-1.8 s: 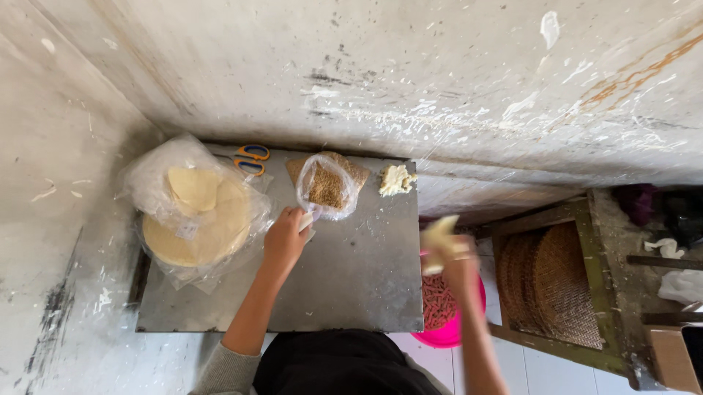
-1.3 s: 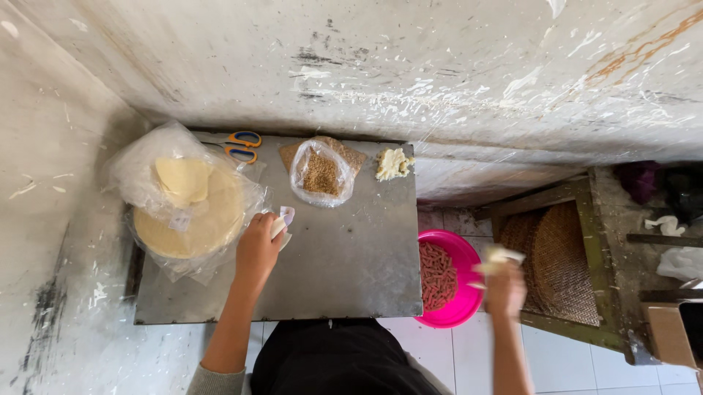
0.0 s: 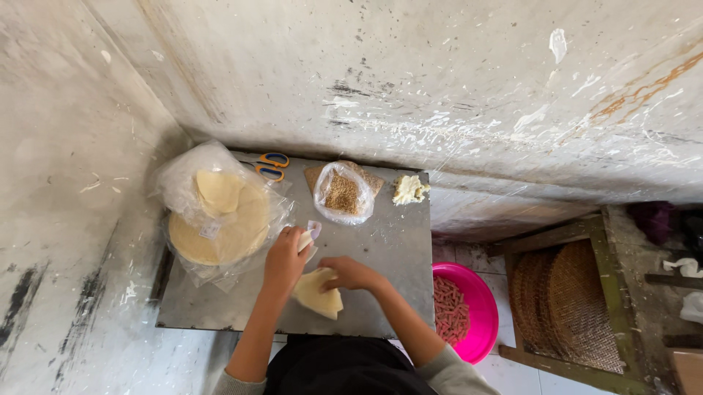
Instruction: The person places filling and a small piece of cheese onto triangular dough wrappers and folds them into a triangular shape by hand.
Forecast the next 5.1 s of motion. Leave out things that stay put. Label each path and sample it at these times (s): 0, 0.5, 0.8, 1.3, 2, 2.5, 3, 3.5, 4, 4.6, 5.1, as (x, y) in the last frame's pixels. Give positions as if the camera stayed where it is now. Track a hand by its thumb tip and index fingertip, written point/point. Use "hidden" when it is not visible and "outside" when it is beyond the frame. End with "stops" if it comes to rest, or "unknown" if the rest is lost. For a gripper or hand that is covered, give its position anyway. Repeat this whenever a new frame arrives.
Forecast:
stack of triangular dough wrappers: (317, 294) (320, 274) stops
small white scoop: (314, 228) (344, 229) (336, 227) (353, 228) stops
triangular dough wrapper: (305, 244) (338, 249) (336, 246) (364, 248) (380, 249) (378, 250) (377, 258) (382, 245) stops
triangular dough wrapper: hidden hidden hidden hidden hidden hidden hidden (343, 275) (359, 273) (381, 265) (380, 265)
left hand: (310, 244)/(302, 233) (342, 248)/(339, 231) (333, 244)/(329, 222) (330, 259)/(321, 245) (364, 263)/(369, 251) (367, 275)/(360, 247) (326, 287)/(321, 281) (347, 279)/(341, 274) (353, 267)/(343, 253) (326, 269)/(314, 257) (323, 262)/(319, 260)
right hand: (328, 287)/(325, 265) (355, 263)/(358, 255) (347, 255)/(352, 247) (373, 251)/(376, 249) (413, 248)/(408, 238) (383, 259)/(391, 239) (381, 260)/(391, 242) (361, 268)/(358, 269) (373, 269)/(375, 257) (394, 269)/(399, 267) (386, 273)/(395, 265)

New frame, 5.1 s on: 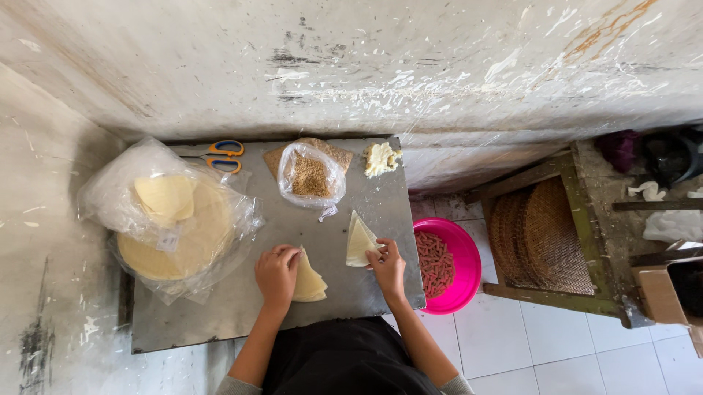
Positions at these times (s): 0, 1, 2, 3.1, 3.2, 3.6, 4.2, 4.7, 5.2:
triangular dough wrapper: hidden (349, 258) (359, 258) (362, 250) stops
triangular dough wrapper: hidden hidden (304, 261) (361, 267) stops
triangular dough wrapper: hidden hidden hidden hidden hidden (337, 277) (306, 273) (346, 289) (361, 284)
left hand: (300, 254)/(295, 253) (351, 252)/(338, 232) (315, 273)/(309, 271) (354, 283)/(338, 274) (354, 288)/(342, 279) (332, 285)/(326, 286) (312, 287)/(302, 288) (341, 283)/(342, 268) (350, 279)/(338, 266)
right hand: (368, 251)/(376, 241) (364, 257)/(364, 255) (364, 264)/(374, 255) (377, 273)/(381, 270) (377, 273)/(381, 270) (374, 275)/(380, 272) (375, 273)/(386, 273) (375, 274)/(353, 263) (371, 271)/(376, 252)

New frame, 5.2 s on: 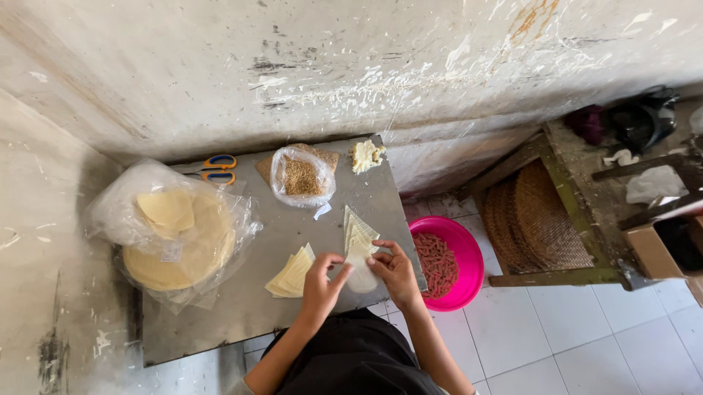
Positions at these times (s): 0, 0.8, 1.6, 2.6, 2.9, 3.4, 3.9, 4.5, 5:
triangular dough wrapper: (361, 271) (375, 280) stops
left hand: (351, 268)/(338, 258) (362, 270)/(354, 271) stops
right hand: (370, 260)/(373, 242) (376, 267)/(378, 265) (373, 270)/(380, 261) (385, 176)/(367, 157) (383, 177)/(366, 162) (396, 187)/(379, 168) (396, 189)/(379, 180) (390, 268)/(361, 255) (392, 264)/(369, 251)

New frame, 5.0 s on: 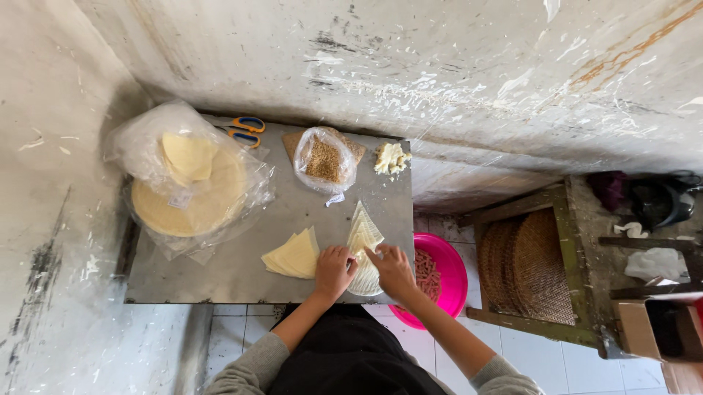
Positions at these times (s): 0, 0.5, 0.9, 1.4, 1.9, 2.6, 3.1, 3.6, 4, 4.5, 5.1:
right hand: (387, 268)/(367, 249) (372, 251)/(370, 241) (359, 247)/(368, 236) (361, 246)/(373, 237) (360, 246)/(375, 225) (356, 235)/(373, 221) (357, 216)/(371, 191) (362, 227)/(376, 210) (358, 229)/(368, 193) (361, 217)/(373, 192) (352, 206)/(367, 185)

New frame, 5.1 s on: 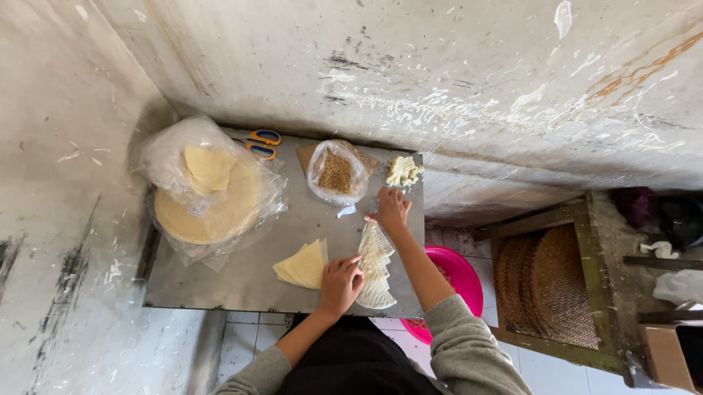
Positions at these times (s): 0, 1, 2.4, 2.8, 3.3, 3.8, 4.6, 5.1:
right hand: (366, 218)/(381, 197) (377, 209)/(388, 203) (372, 239)/(389, 234) (368, 258)/(384, 250) (371, 269)/(385, 257) (379, 235)/(393, 229) (377, 258)/(410, 218) (386, 300)/(405, 243)

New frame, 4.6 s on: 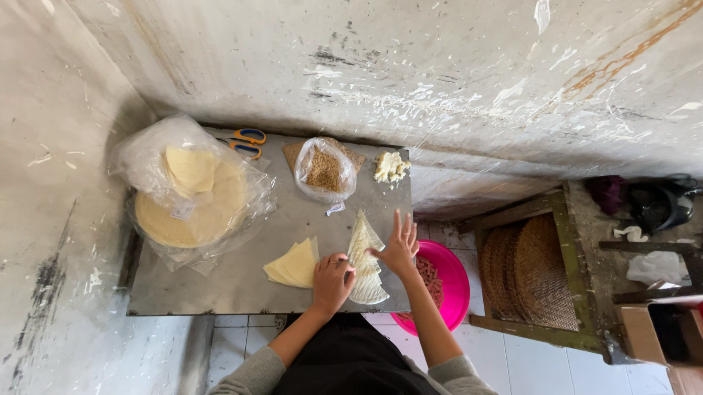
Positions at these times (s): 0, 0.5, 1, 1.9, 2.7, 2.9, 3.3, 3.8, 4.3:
stack of triangular dough wrappers: (294, 266) (294, 266) (294, 266) (301, 268) (248, 254) stops
small white scoop: (335, 207) (335, 207) (335, 207) (335, 207) (336, 216) (332, 212) (342, 193) (336, 180) (335, 179)
triangular dough wrapper: (368, 290) (368, 290) (368, 290) (368, 290) (370, 298) (358, 288) (308, 241) (315, 222) (318, 220)
left hand: (353, 273)/(350, 270) (353, 273)/(350, 270) (355, 271)/(350, 269) (304, 265)/(285, 253) (355, 293)/(341, 287) (347, 295)/(337, 291) (296, 241)/(291, 241) (302, 224)/(299, 213) (309, 219)/(301, 211)
right hand: (365, 254)/(396, 212) (376, 295)/(392, 238) (361, 305)/(363, 279) (378, 284)/(386, 269) (332, 218)/(339, 209) (326, 223)/(321, 216) (337, 193)/(338, 186) (331, 177)/(332, 173) (339, 182)/(341, 178)

